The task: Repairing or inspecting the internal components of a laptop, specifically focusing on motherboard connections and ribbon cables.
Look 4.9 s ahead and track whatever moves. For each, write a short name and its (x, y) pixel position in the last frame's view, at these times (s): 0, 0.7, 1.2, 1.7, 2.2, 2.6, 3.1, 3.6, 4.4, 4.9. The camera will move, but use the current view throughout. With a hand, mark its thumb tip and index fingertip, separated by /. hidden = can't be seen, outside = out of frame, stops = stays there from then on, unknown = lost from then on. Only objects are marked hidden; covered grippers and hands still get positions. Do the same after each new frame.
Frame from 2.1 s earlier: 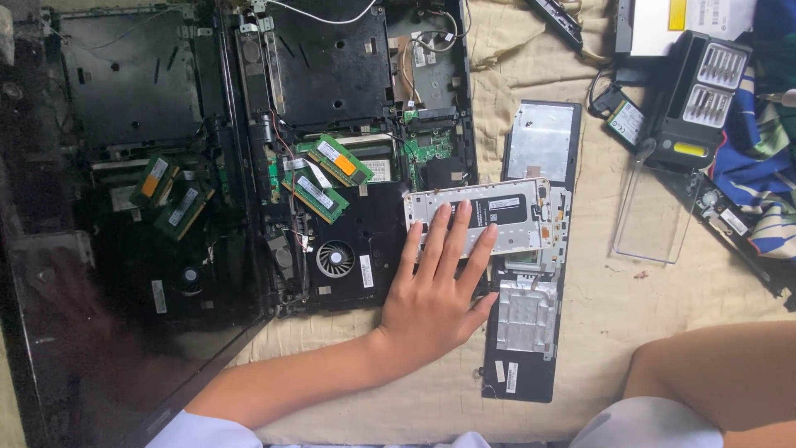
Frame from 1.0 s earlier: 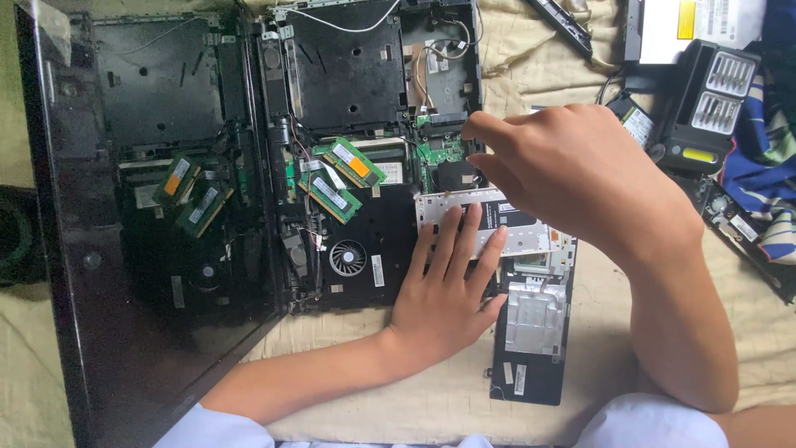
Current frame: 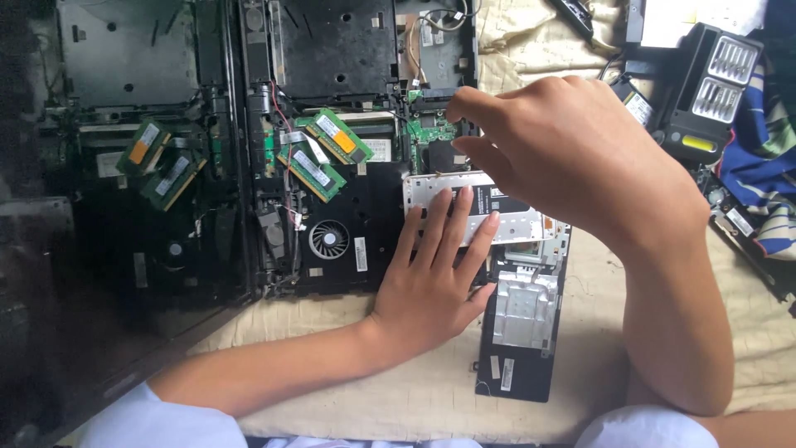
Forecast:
small precision screwdriver: hidden (437, 114) (434, 114) (437, 107) (440, 99) (437, 106) (433, 108) (434, 110) (426, 110) (420, 114)
right hand: (473, 142)/(483, 127) (432, 127)/(436, 109) (439, 122)/(437, 109) (434, 122)/(442, 104) (431, 119)/(432, 106) (431, 120)/(433, 103) (432, 121)/(436, 103) (433, 119)/(437, 103) (438, 115)/(442, 109) (437, 113)/(438, 108)

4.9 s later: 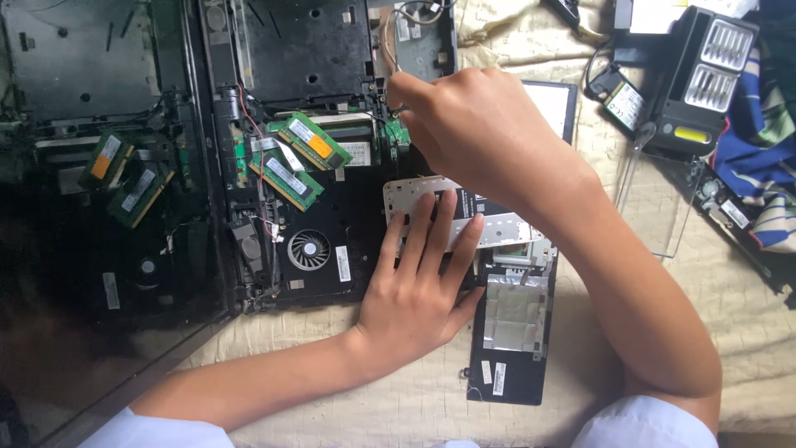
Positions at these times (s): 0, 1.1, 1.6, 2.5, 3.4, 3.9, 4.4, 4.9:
right hand: (416, 112)/(417, 107) (435, 112)/(420, 117) (437, 115)/(414, 115) (422, 108)/(411, 111) (416, 132)/(384, 105) (403, 117)/(380, 84) (427, 124)/(396, 95) (406, 111)/(420, 112)

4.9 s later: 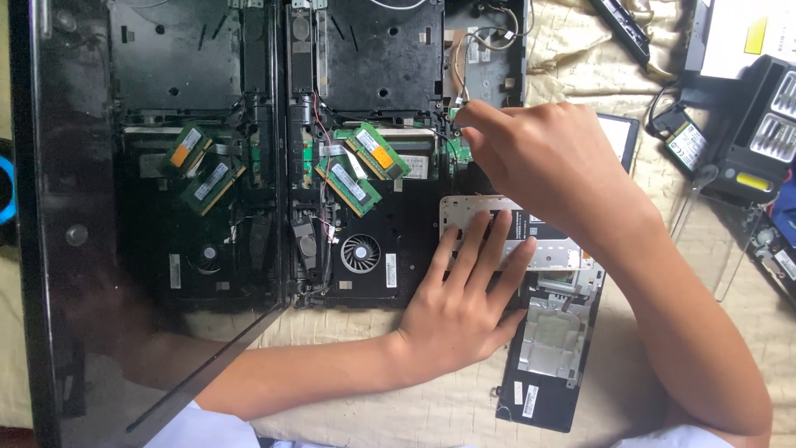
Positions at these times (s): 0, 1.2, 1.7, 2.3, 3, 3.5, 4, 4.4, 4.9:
small precision screwdriver: hidden hidden hidden hidden hidden (470, 140) (487, 137) (477, 134) (472, 134)
right hand: (473, 133)/(486, 136) (475, 132)/(487, 137) (474, 133)/(491, 143) (474, 132)/(492, 143) (478, 131)/(487, 144) (488, 144)/(453, 121) (490, 153)/(466, 125) (486, 146)/(472, 128) (476, 138)/(474, 132)

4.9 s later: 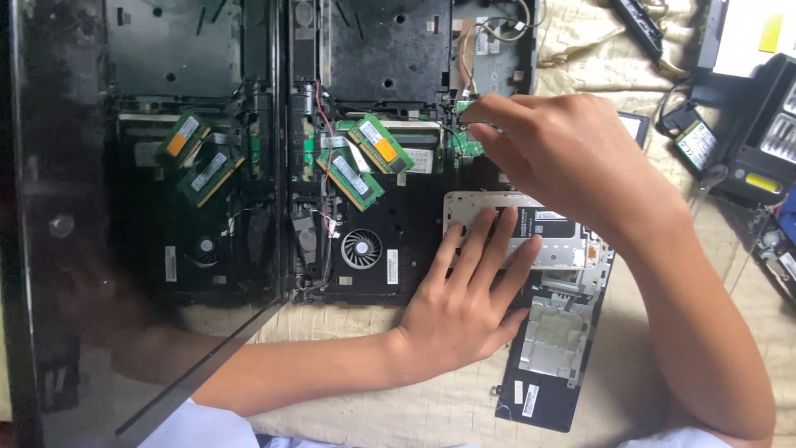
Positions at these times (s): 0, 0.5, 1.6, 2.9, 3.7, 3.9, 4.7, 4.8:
right hand: (481, 132)/(479, 127) (486, 139)/(464, 125) (502, 144)/(477, 115) (507, 149)/(458, 105) (505, 149)/(464, 108) (473, 140)/(492, 129) (494, 130)/(482, 124) (496, 131)/(480, 119)

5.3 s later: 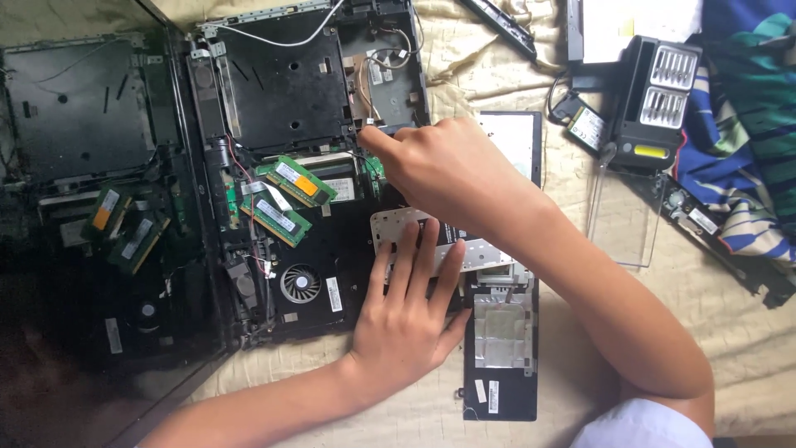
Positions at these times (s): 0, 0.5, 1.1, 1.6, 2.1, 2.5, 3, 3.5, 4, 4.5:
right hand: (400, 150)/(385, 148) (394, 149)/(380, 147) (402, 152)/(392, 162) (383, 154)/(382, 159) (401, 157)/(392, 169) (388, 165)/(397, 166) (395, 159)/(412, 179) (403, 159)/(407, 180) (409, 161)/(409, 181) (400, 160)/(408, 176)

